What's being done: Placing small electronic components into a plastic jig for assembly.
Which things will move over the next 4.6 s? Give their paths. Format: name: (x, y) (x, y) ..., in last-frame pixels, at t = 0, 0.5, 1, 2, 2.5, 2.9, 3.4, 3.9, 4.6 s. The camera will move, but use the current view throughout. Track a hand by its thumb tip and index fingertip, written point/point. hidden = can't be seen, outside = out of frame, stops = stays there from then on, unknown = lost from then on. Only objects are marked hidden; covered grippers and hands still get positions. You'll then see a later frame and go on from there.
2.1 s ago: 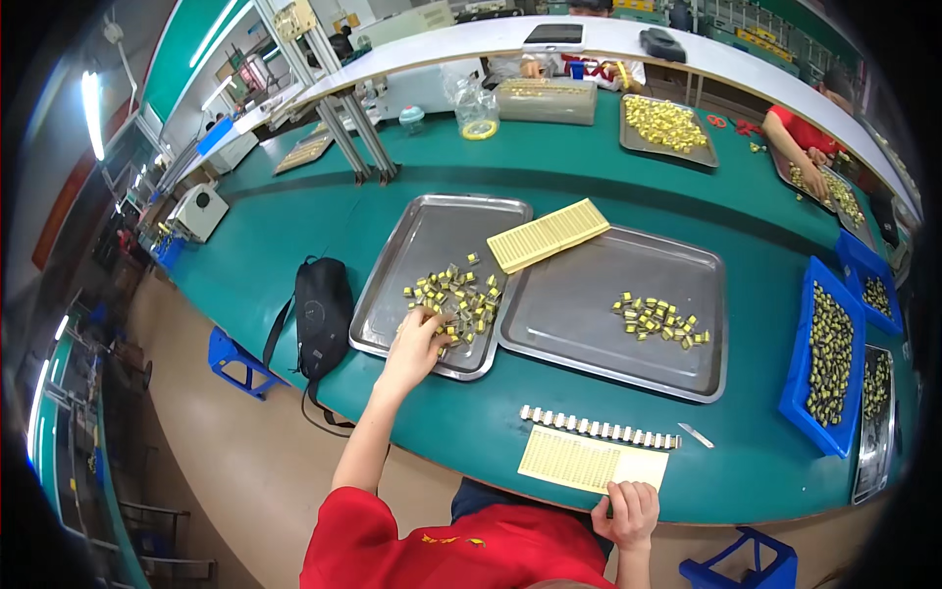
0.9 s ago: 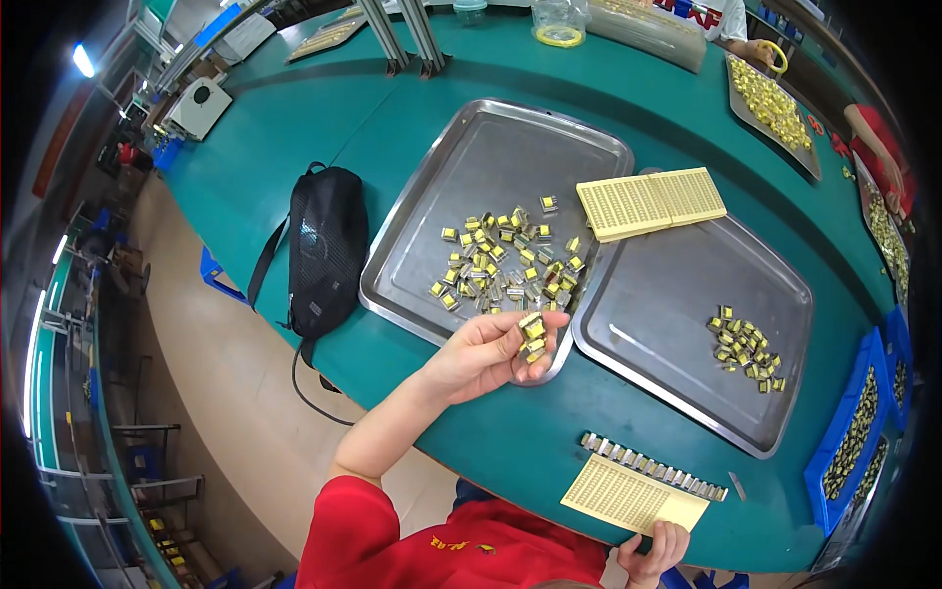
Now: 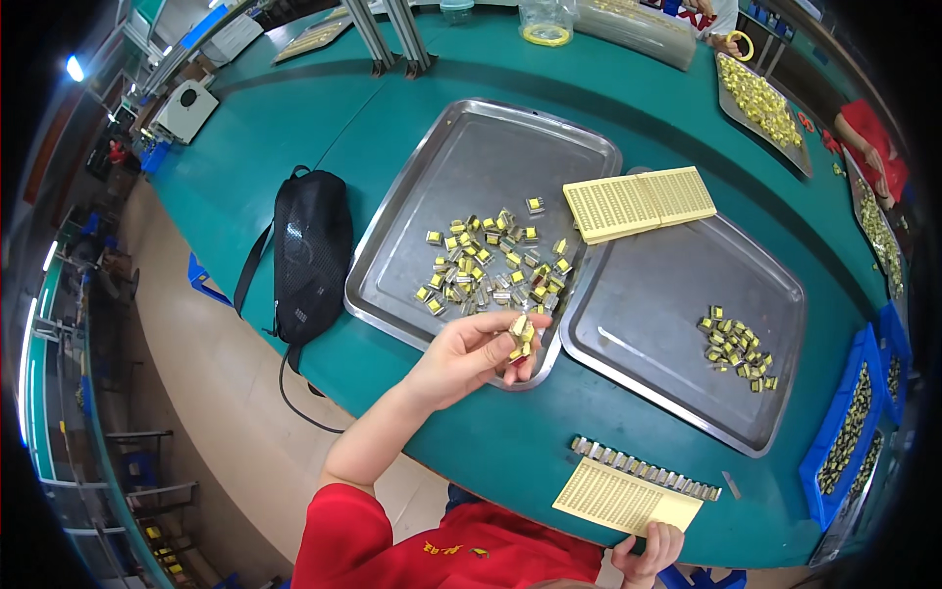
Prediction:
small yellow transformer component: hidden hidden (463, 287) (494, 310) (496, 306) hidden hidden hidden hidden
small yellow transformer component: hidden hidden hidden hidden hidden hidden (457, 295) (491, 311) (468, 297)
left hand: (513, 343)/(545, 322) (488, 299)/(478, 254) (467, 296)/(463, 275) (469, 308)/(505, 289) (475, 309)/(502, 289) (479, 303)/(469, 270) (458, 307)/(459, 286) (490, 326)/(479, 293) (479, 302)/(489, 285)
right hand: (631, 538)/(655, 524) (632, 534)/(656, 521) (635, 531)/(652, 521) (638, 531)/(651, 521) (634, 533)/(651, 522) (634, 534)/(652, 521) (634, 534)/(651, 521) (635, 532)/(652, 521) (639, 546)/(645, 541)

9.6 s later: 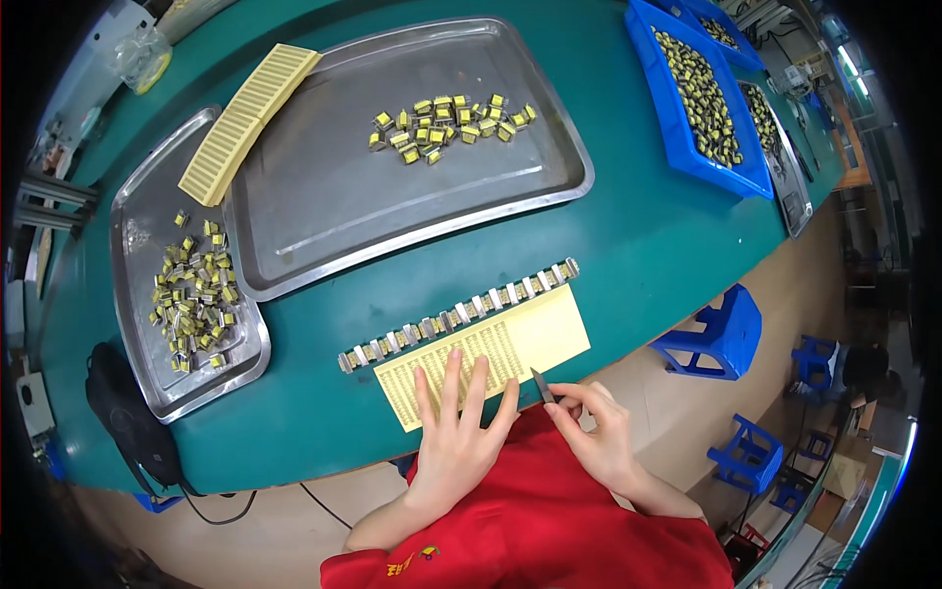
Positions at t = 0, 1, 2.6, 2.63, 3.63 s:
right hand: (553, 408)/(558, 390) (545, 416)/(544, 389) (538, 400)/(537, 376) (539, 400)/(537, 376) unknown

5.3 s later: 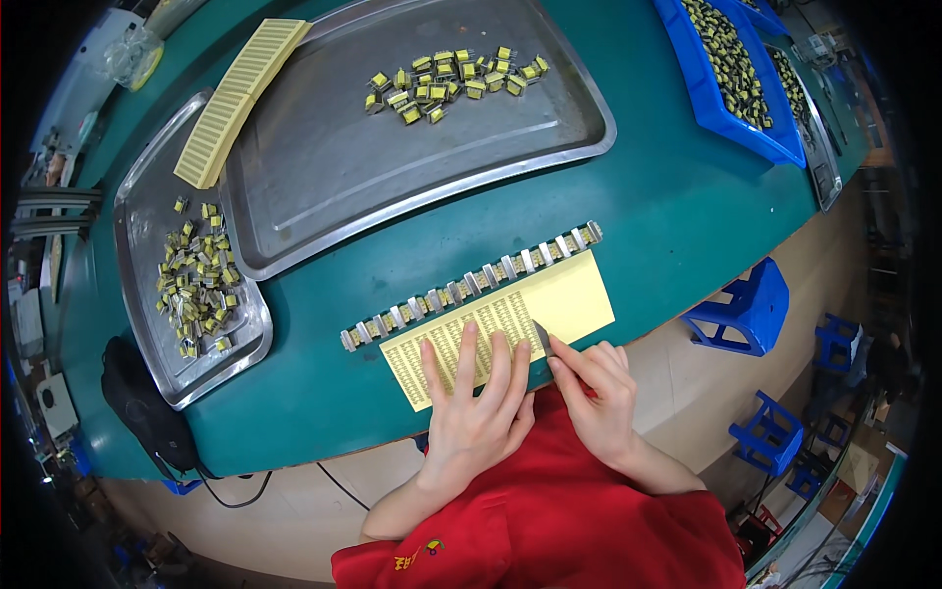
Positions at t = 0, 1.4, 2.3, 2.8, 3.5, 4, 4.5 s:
thin metal knife blade: hidden (545, 341) (542, 338) (542, 340) (540, 340) (539, 347) (505, 312)
left hand: (519, 397)/(524, 344) (522, 394)/(521, 343) (520, 394)/(522, 344) (525, 378)/(522, 331) (514, 391)/(516, 350) (512, 389)/(515, 351) (478, 378)/(474, 348)

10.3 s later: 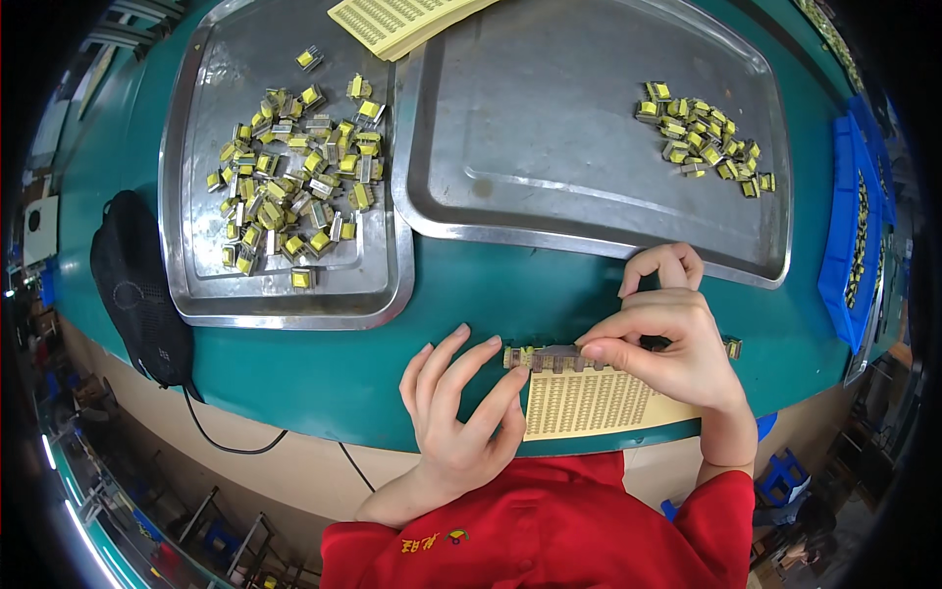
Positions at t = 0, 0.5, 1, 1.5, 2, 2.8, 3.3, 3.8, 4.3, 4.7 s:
thin metal knife blade: (561, 352) (559, 352) (560, 352) (559, 351) (560, 350) (558, 335) (593, 323) (579, 352) stops
right hand: (588, 355)/(594, 341) (585, 360)/(595, 346) (586, 359)/(595, 341) (587, 360)/(595, 341) (586, 356)/(594, 343) (588, 345)/(592, 328) (621, 339)/(623, 306) (612, 353)/(616, 342) (605, 347)/(604, 338) (602, 352)/(602, 343)

